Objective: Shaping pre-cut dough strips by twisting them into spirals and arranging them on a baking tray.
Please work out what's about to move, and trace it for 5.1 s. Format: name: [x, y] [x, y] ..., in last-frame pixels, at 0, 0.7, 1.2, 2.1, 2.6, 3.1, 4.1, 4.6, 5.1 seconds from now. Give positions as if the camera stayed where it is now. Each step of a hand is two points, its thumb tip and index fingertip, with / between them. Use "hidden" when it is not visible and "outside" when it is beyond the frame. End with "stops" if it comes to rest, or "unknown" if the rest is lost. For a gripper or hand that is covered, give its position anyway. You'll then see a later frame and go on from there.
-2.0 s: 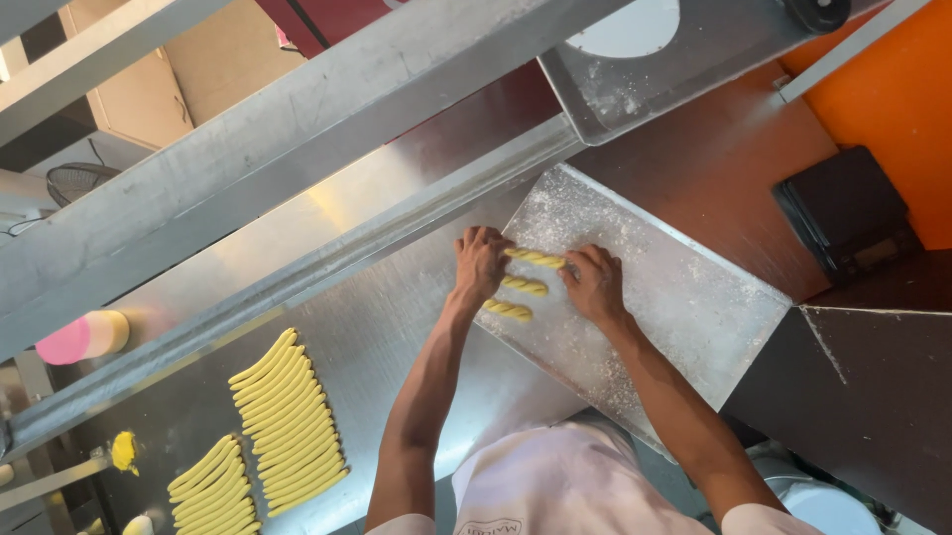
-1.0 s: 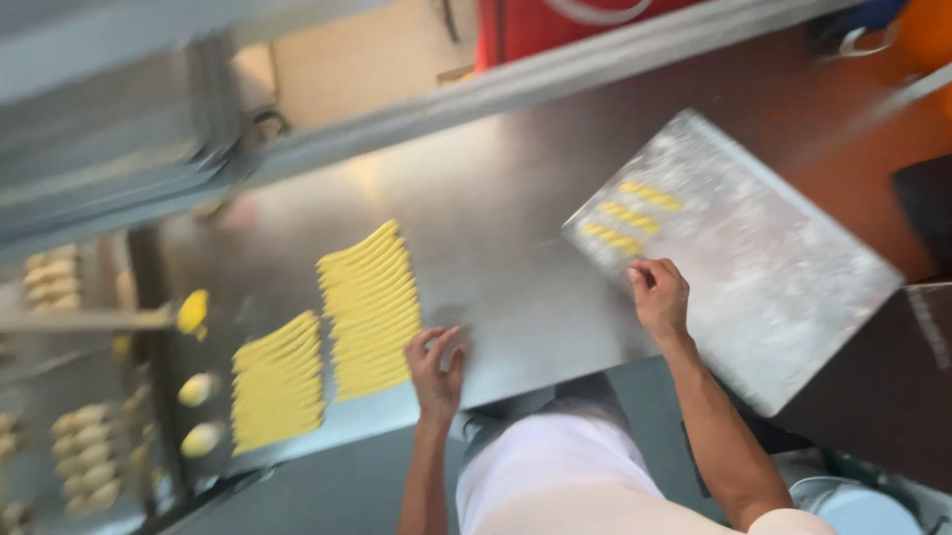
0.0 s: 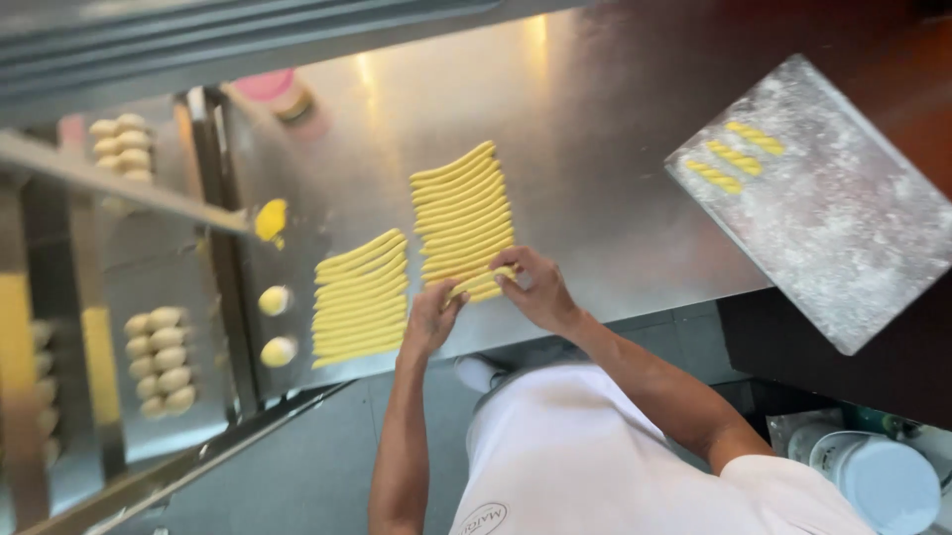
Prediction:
yellow dough strip: [479, 279] [581, 221] [613, 268] [557, 202] [584, 230] [617, 254] [622, 260] [612, 266] [596, 267]
left hand: [469, 294]/[465, 286] [587, 218]/[580, 216] [577, 282]/[581, 271] [550, 219]/[547, 217] [574, 262]/[572, 252] [593, 301]/[600, 290] [678, 298]/[684, 289] [648, 261]/[656, 252] [611, 260]/[601, 253]
right hand: [496, 279]/[494, 261] [573, 139]/[573, 116] [641, 289]/[651, 259] [566, 144]/[563, 123] [581, 159]/[578, 140] [660, 272]/[679, 237] [683, 290]/[678, 276] [655, 295]/[655, 273] [608, 282]/[613, 268]

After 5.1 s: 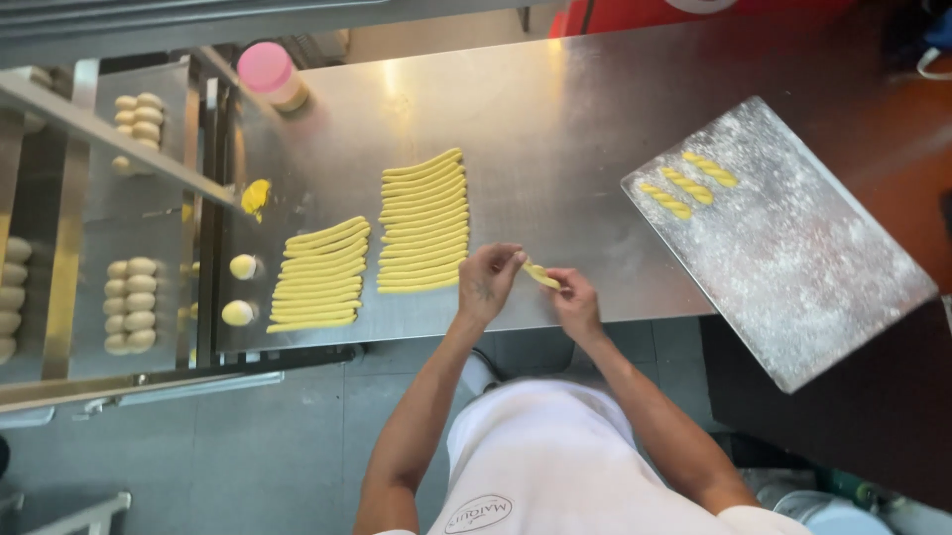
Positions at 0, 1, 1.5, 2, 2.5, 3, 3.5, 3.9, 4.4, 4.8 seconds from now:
yellow dough strip: [541, 276] [561, 262] [565, 266] [565, 262] [556, 266] [547, 264] [543, 261] [544, 240] [551, 235] [554, 255]
left hand: [524, 256]/[518, 250] [528, 260]/[528, 263] [531, 256]/[529, 262] [532, 250]/[526, 260] [522, 275]/[525, 262] [517, 274]/[521, 249] [527, 281]/[518, 250] [549, 272]/[517, 250] [554, 251]/[522, 212] [532, 277]/[531, 247]
right hand: [541, 286]/[547, 274] [591, 264]/[588, 253] [615, 278]/[611, 269] [616, 267]/[614, 264] [601, 266]/[600, 263] [588, 286]/[591, 281] [558, 268]/[571, 244] [541, 191]/[543, 173] [560, 217]/[555, 197] [575, 270]/[576, 236]

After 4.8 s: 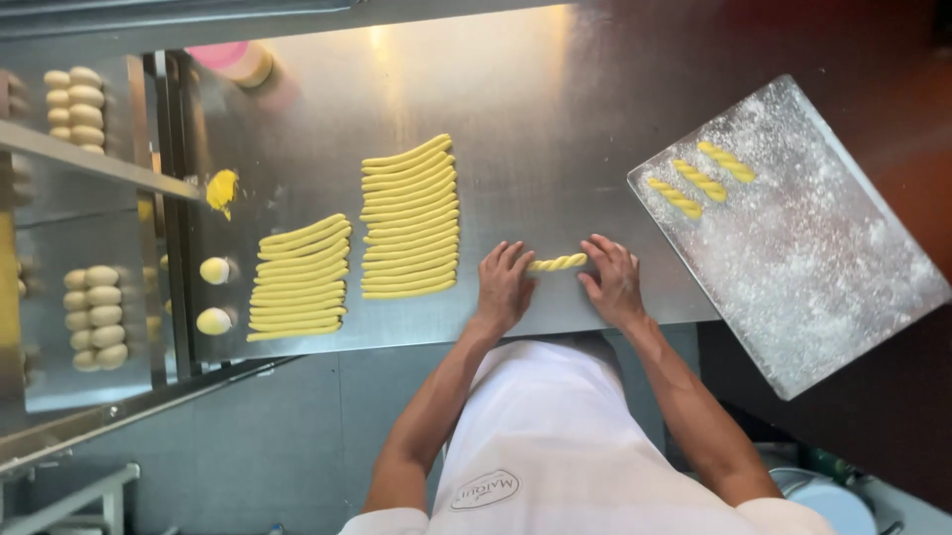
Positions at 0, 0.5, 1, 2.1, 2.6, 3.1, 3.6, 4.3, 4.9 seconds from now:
yellow dough strip: [558, 263] [563, 264] [577, 256] [761, 143] [760, 139] [764, 138] [769, 134] [757, 130] [757, 130]
left hand: [533, 286]/[533, 255] [530, 268]/[536, 258] [561, 256]/[565, 248] [753, 131]/[766, 115] [746, 128]/[757, 119] [751, 126]/[761, 117] [756, 119]/[768, 105] [535, 283]/[538, 269] [318, 382]/[314, 370]
right hand: [580, 279]/[582, 245] [592, 282]/[599, 256] [601, 264]/[601, 252] [797, 160]/[810, 138] [804, 156]/[811, 135] [802, 152]/[811, 135] [806, 149]/[816, 131] [565, 273]/[563, 267] [427, 293]/[436, 290]

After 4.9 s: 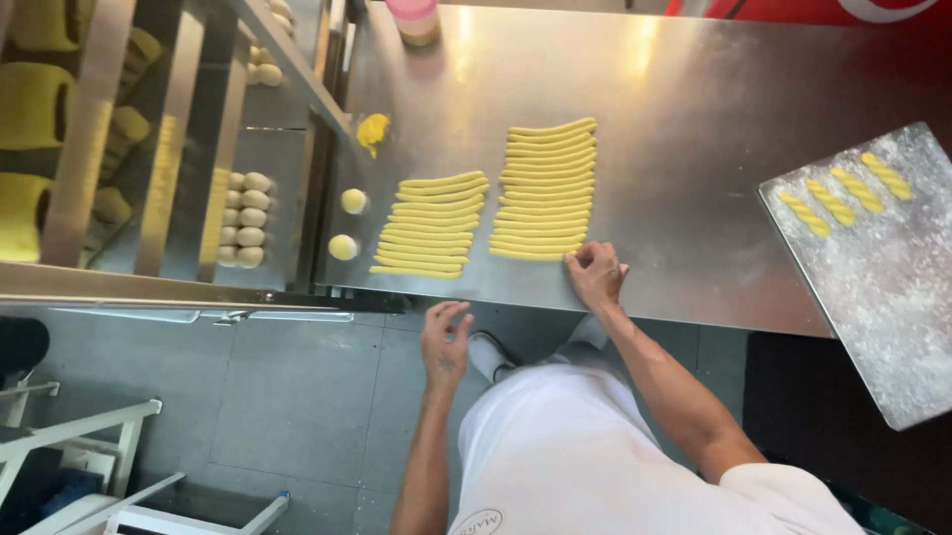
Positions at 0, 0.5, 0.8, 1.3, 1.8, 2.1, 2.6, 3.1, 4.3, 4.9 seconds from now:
yellow dough strip: [533, 256] [527, 255] [601, 217] [651, 225] [672, 268] [659, 265] [640, 199] [646, 230] [674, 277] [684, 267]
left hand: [469, 314]/[467, 303] [517, 266]/[517, 239] [610, 226]/[606, 219] [665, 229]/[658, 222] [636, 266]/[643, 253] [649, 241]/[645, 235] [633, 205]/[627, 200] [636, 237]/[633, 225] [751, 322]/[760, 309] [742, 268]/[746, 260]
right hand: [567, 259]/[577, 258] [553, 266]/[552, 259] [667, 192]/[670, 176] [681, 145]/[689, 119] [698, 293]/[716, 264] [719, 252]/[721, 247] [693, 136]/[690, 129] [685, 152]/[687, 135] [753, 312]/[756, 296] [741, 289]/[742, 272]

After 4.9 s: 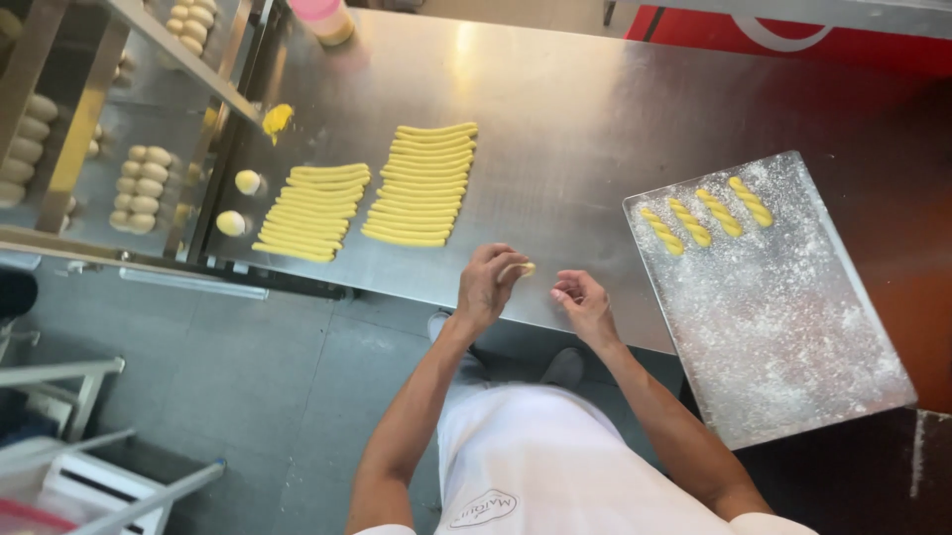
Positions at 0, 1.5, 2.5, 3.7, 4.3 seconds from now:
yellow dough strip: [522, 269] [531, 257] [531, 261] [517, 260] [509, 255]
left hand: [523, 267]/[524, 260] [506, 248]/[502, 246] [499, 246]/[499, 248] [489, 254]/[489, 248] [477, 262]/[486, 230]
right hand: [554, 292]/[559, 276] [556, 259]/[557, 245] [575, 300]/[574, 283] [557, 287]/[559, 282] [531, 291]/[542, 281]

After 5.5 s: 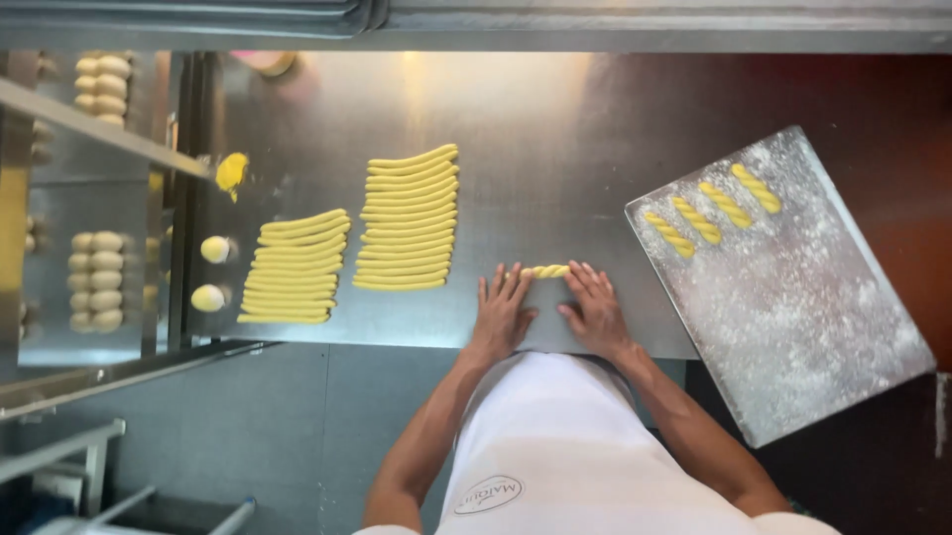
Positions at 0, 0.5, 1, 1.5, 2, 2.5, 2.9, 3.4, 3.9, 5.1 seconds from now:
yellow dough strip: [549, 270] [545, 285] [543, 290] [705, 234] [811, 174] [795, 181] [788, 172] stops
yellow dough strip: [399, 285] [399, 285] [399, 285] [399, 285] [399, 285] [399, 285] [399, 285] [399, 285] [399, 285] [510, 273]
left hand: [534, 318]/[530, 273] [519, 286]/[524, 278] [513, 287]/[523, 276] [684, 231]/[694, 224] [789, 166]/[801, 160] [766, 166]/[751, 166] [738, 175]/[761, 156] [481, 321]/[485, 307] [285, 377]/[282, 366] [505, 278]/[502, 275]
right hand: [560, 310]/[564, 274] [566, 299]/[566, 285] [560, 316]/[566, 292] [711, 255]/[720, 239] [824, 192]/[842, 177] [829, 201]/[847, 185] [840, 209]/[863, 198] [519, 303]/[521, 299] [417, 292]/[430, 292] [514, 196]/[519, 171]

